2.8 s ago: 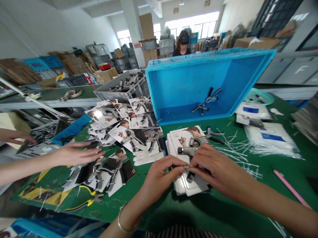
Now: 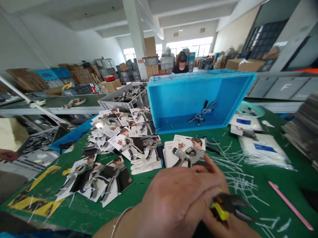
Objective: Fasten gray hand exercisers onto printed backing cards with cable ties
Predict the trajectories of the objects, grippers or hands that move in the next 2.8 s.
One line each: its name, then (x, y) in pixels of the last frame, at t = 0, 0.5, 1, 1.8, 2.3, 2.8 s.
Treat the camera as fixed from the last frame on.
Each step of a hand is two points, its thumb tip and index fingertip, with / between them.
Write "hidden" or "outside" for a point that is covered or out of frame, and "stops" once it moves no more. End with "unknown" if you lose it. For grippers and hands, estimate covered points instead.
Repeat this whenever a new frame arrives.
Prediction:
gray hand exerciser on printed backing card: (187, 155) (187, 155) (177, 159) (174, 144) (173, 146) (173, 150)
yellow and black cutting pliers: (222, 206) (219, 177) (220, 174) (206, 150) (194, 142) (191, 148)
left hand: (207, 191)/(223, 181) (174, 173)/(169, 181) (158, 160)/(154, 166) (165, 150)/(166, 150) (169, 147)/(169, 147) (170, 149)/(170, 151)
right hand: (198, 194)/(191, 167) (214, 175)/(196, 179) (223, 201)/(205, 213) (211, 157)/(201, 136) (201, 140)/(181, 131) (200, 149)/(190, 142)

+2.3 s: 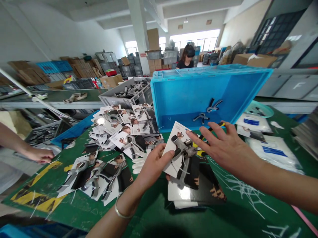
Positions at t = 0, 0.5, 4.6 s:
gray hand exerciser on printed backing card: (184, 155) (184, 158) (143, 188)
yellow and black cutting pliers: (204, 147) (199, 151) (225, 199)
left hand: (174, 150)/(174, 149) (176, 153)/(176, 153) (179, 170)/(166, 153)
right hand: (210, 143)/(188, 133) (207, 152)/(196, 144) (225, 144)/(227, 141)

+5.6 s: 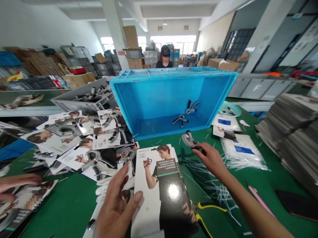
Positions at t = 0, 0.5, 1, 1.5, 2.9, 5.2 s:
gray hand exerciser with black handles: (192, 143) (176, 169) (173, 173) (177, 163) (198, 146) (198, 146)
printed backing card: (160, 190) (160, 190) (160, 190) (160, 190) (160, 190) (149, 199)
white cable tie: hidden hidden hidden hidden (166, 159) (129, 199)
left hand: (140, 187)/(131, 168) (167, 180)/(165, 160) (163, 178)/(161, 168) (156, 177)/(155, 165) (142, 188)/(145, 197) (126, 205)/(125, 203)
right hand: (194, 150)/(194, 149) (185, 179)/(183, 174) (182, 185)/(181, 182) (186, 168)/(185, 164) (158, 177)/(157, 172) (138, 192)/(129, 199)

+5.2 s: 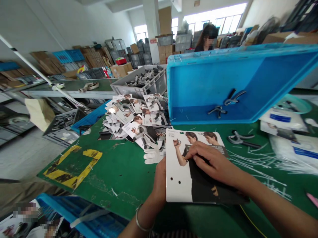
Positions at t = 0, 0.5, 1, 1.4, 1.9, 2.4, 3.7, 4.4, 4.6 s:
printed backing card: (196, 169) (195, 166) (192, 164) (198, 165) (199, 161) (200, 160) (197, 164) (199, 169) (198, 169)
white cable tie: (188, 161) (186, 158) (186, 158) (206, 157) (210, 156) (211, 156) hidden hidden hidden
white cable tie: hidden hidden hidden hidden hidden (246, 150) (241, 117) (192, 148) (197, 145)
left hand: (181, 166)/(180, 164) (180, 162)/(178, 165) (175, 149)/(176, 147) (184, 165)/(178, 155) (187, 157)/(182, 151) (187, 164)/(184, 159) (175, 153)/(176, 150) (178, 158)/(174, 148) (176, 156)/(173, 151)
right hand: (195, 158)/(187, 160) (194, 159)/(186, 158) (189, 159)/(187, 159) (224, 144)/(216, 144) (227, 144)/(227, 142) (245, 138)/(241, 137) (218, 128)/(216, 131) (183, 149)/(181, 150) (186, 144)/(183, 147)

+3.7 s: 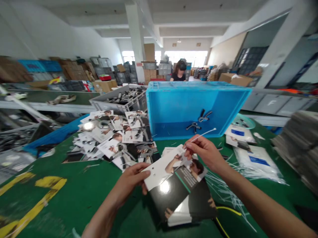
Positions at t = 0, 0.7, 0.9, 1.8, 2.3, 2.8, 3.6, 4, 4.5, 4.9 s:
printed backing card: (174, 180) (179, 184) (179, 185) (178, 183) (177, 183) (179, 184) (178, 176) (181, 180) (186, 185) (186, 185)
gray hand exerciser with black handles: (194, 126) (194, 126) (194, 126) (194, 126) (194, 126) (194, 126) (194, 126) (196, 124) (201, 131) (187, 172)
white cable tie: hidden hidden hidden hidden hidden hidden (189, 168) (191, 166) (195, 163) hidden
white cable tie: (201, 136) (168, 164) (172, 161) (165, 161) (156, 167) (163, 175) (177, 189) (185, 192) (195, 196) (195, 196)
left hand: (153, 171)/(155, 167) (157, 175)/(154, 165) (155, 174)/(152, 168) (156, 174)/(152, 168) (153, 184)/(156, 182) (157, 178)/(156, 171) (164, 176)/(157, 167) unknown
right hand: (188, 144)/(188, 146) (161, 166)/(159, 167) (164, 161)/(161, 163) (158, 167)/(158, 169) (161, 163)/(159, 165) (161, 168)/(155, 169) (204, 133)/(199, 132) (183, 128)/(183, 125) (218, 130)/(219, 124) (205, 183)/(204, 178)

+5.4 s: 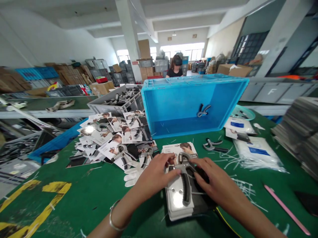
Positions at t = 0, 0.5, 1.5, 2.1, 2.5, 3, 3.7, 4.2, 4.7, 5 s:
gray hand exerciser with black handles: (186, 172) (185, 172) (185, 170) (185, 171) (184, 170) (185, 170) (184, 168) (180, 169) stops
white cable tie: (196, 193) (196, 193) (196, 193) (196, 193) (196, 193) (196, 193) (196, 193) (177, 190) (177, 183) (175, 178)
left hand: (179, 168)/(178, 155) (176, 173)/(179, 164) (184, 161)/(186, 161) (185, 163)/(187, 164) (183, 161)/(186, 161) (184, 164)/(188, 166) (192, 178)/(191, 182) (172, 194)/(170, 189) (172, 184)/(174, 179) (173, 183)/(174, 181)
right hand: (195, 170)/(188, 161) (195, 172)/(190, 163) (188, 168)/(189, 174) (187, 165)/(188, 172) (187, 167)/(188, 173) (187, 165)/(187, 170) (186, 162)/(183, 159) (185, 193)/(185, 190) (183, 184)/(181, 188) (180, 180)/(178, 178)

